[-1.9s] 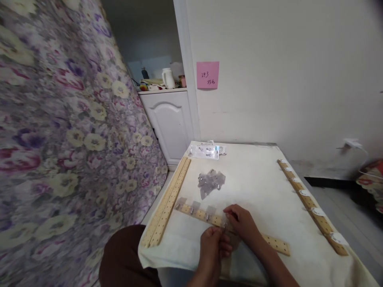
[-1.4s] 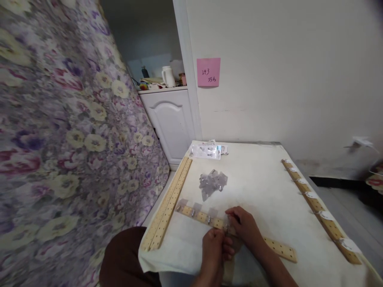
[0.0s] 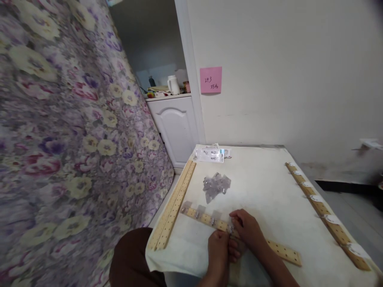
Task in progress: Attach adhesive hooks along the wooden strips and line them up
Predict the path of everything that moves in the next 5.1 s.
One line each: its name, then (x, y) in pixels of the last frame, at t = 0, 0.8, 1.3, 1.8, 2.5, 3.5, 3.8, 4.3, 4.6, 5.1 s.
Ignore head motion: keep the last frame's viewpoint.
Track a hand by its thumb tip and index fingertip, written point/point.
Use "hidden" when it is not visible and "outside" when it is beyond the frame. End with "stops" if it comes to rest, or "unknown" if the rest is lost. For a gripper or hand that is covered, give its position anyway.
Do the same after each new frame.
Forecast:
clear adhesive hook: hidden hidden hidden hidden hidden hidden hidden (212, 191) (228, 200) (240, 208)
left hand: (228, 232)/(230, 237) (227, 231)/(230, 238) (228, 229)/(230, 238) (227, 228)/(229, 237) (228, 230)/(231, 236) (211, 203)/(212, 205) (209, 191)/(210, 191) (210, 194)/(210, 197) (227, 204)/(224, 205) (235, 211)/(234, 211)
right hand: (237, 221)/(231, 217) (233, 224)/(231, 218) (233, 227)/(231, 218) (233, 227)/(230, 216) (232, 223)/(232, 217) (244, 212)/(241, 211) (243, 211)/(241, 210) (241, 211)/(239, 210) (235, 211)/(234, 211) (246, 209)/(248, 214)

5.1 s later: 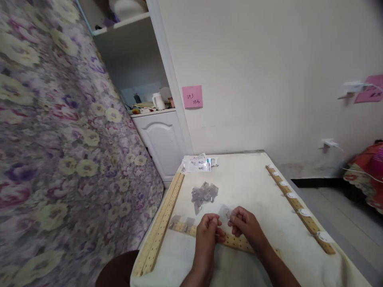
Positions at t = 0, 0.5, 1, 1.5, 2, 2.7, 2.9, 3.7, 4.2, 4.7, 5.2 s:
clear adhesive hook: (225, 214) (230, 225) (234, 236) (236, 241) (237, 241) stops
left hand: (219, 219)/(219, 219) (226, 227)/(224, 231) (233, 241)/(230, 243) (237, 247)/(237, 252) (238, 248)/(238, 251) (240, 245)/(241, 251) stops
right hand: (230, 215)/(232, 220) (233, 222)/(234, 225) (233, 224)/(232, 226) (237, 231)/(233, 231) (241, 232)/(235, 230) (242, 234)/(235, 228) (242, 234)/(235, 228) (241, 237)/(235, 230) (241, 239)/(235, 230) (240, 241)/(236, 230) (245, 231)/(242, 227)

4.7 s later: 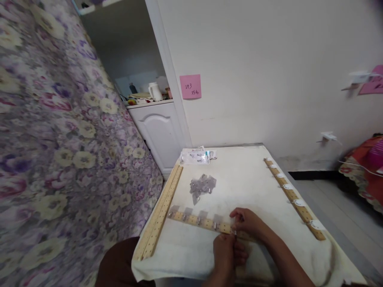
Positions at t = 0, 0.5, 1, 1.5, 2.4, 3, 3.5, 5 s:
perforated wooden strip: (220, 227) (220, 227) (220, 227) (220, 227) (217, 220) (216, 223) (216, 222) (218, 219)
left hand: (234, 231)/(237, 238) (234, 233)/(237, 239) (234, 229)/(237, 239) (236, 239)/(237, 243) (165, 204)/(164, 207) (185, 200)/(187, 202) (194, 194)/(193, 196) (246, 224)/(246, 230)
right hand: (236, 229)/(231, 219) (240, 220)/(238, 216) (238, 228)/(237, 219) (242, 232)/(242, 224) (246, 236)/(248, 233) (244, 238)/(244, 235) (241, 233)/(240, 228) (251, 210)/(249, 210)

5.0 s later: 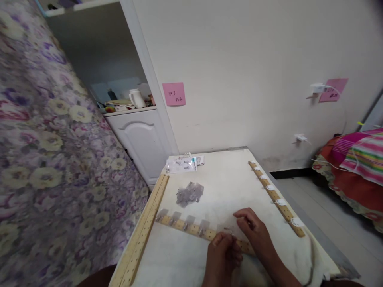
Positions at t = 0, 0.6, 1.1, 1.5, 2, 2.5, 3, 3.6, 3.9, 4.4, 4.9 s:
clear adhesive hook: (229, 230) (239, 232) (242, 245) (239, 243) (239, 243) (239, 239) (239, 241) stops
left hand: (233, 234)/(233, 241) (230, 238)/(232, 244) (242, 250)/(238, 255) (243, 250)/(240, 256) (242, 248)/(241, 255) (240, 248)/(242, 254) (240, 249)/(243, 255) (241, 245)/(244, 254) stops
right hand: (238, 219)/(236, 219) (237, 225)/(240, 231) (240, 232)/(238, 234) (242, 234)/(234, 231) (243, 232)/(236, 230) (244, 235)/(238, 230) (243, 239)/(238, 229) (243, 238)/(238, 229) (243, 237)/(239, 229) (244, 239)/(239, 231) (243, 241)/(239, 232)

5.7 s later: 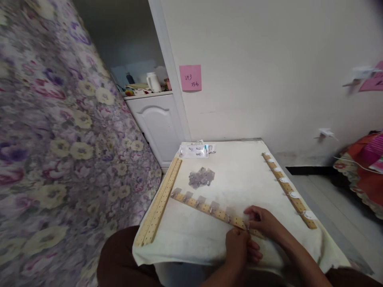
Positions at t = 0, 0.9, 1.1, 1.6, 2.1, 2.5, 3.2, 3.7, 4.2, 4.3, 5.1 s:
clear adhesive hook: hidden hidden hidden hidden (234, 191) (239, 190) (249, 197) (254, 201) (257, 201) (257, 201) (268, 229)
left hand: (248, 235)/(249, 235) (208, 183)/(211, 184) (208, 182)/(210, 183) (210, 182)/(212, 184) (235, 194)/(234, 197) (242, 192)/(239, 194) (248, 201)/(248, 204) (254, 211)/(255, 212) (249, 205)/(249, 206) (252, 206)/(250, 208) (268, 235)/(266, 240)
right hand: (249, 224)/(245, 215) (254, 206)/(252, 204) (256, 205)/(253, 203) (258, 204)/(255, 203) (250, 206)/(247, 202) (249, 204)/(246, 196) (257, 199)/(254, 195) (258, 201)/(260, 206) (261, 202)/(264, 207) (261, 202)/(263, 207) (267, 223)/(271, 225)

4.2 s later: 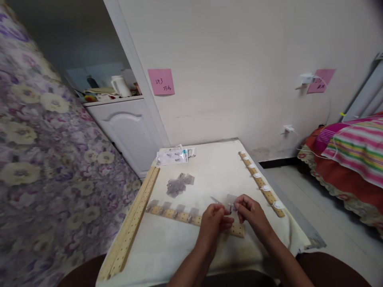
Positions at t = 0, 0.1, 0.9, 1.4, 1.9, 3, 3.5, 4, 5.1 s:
clear adhesive hook: (232, 203) (232, 204) (244, 230) stops
left hand: (224, 210)/(224, 210) (226, 210)/(226, 211) (244, 237)/(243, 242) (241, 234)/(243, 241) (241, 232)/(243, 242) (241, 233)/(244, 242) (241, 233)/(244, 242) (241, 232)/(245, 242) (242, 244)/(244, 245)
right hand: (235, 204)/(238, 208) (235, 205)/(238, 209) (243, 224)/(246, 225) (243, 224)/(243, 223) (243, 223)/(244, 223) (243, 227)/(243, 221) (244, 228)/(242, 220) (243, 230)/(242, 220) (242, 216)/(243, 217)

